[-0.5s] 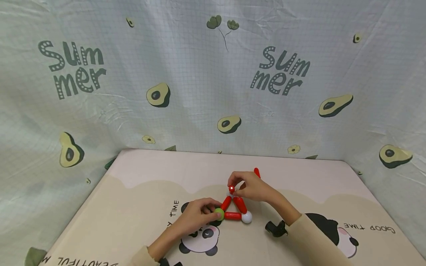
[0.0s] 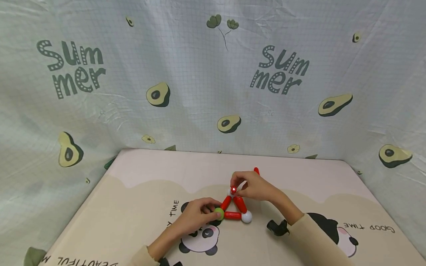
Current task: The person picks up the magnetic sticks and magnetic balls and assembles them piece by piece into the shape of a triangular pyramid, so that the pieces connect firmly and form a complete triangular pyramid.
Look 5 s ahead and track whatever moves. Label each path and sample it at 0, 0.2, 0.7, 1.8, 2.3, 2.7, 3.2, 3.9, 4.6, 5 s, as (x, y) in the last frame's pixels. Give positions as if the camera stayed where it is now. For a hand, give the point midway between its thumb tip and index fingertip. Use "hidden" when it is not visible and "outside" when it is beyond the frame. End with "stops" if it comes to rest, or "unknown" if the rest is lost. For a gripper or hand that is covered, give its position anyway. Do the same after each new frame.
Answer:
red magnetic stick: (256, 171) (256, 171) (256, 171) (257, 174) (256, 172) (254, 174) (241, 185) (232, 197) (233, 201) (230, 203)
right hand: (231, 190) (234, 185) (254, 164) (253, 172) (251, 169) (249, 171) (237, 183) (228, 195) (230, 199) (229, 201)

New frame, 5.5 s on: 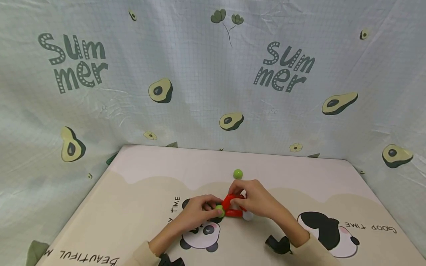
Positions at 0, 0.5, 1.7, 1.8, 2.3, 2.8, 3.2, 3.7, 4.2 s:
green magnetic ball: (238, 174) (238, 174) (238, 174) (238, 174) (238, 171) (238, 171) (240, 170) (242, 177) (240, 184)
right hand: (228, 199) (227, 199) (238, 168) (236, 169) (234, 171) (233, 171) (235, 170) (237, 177) (236, 185)

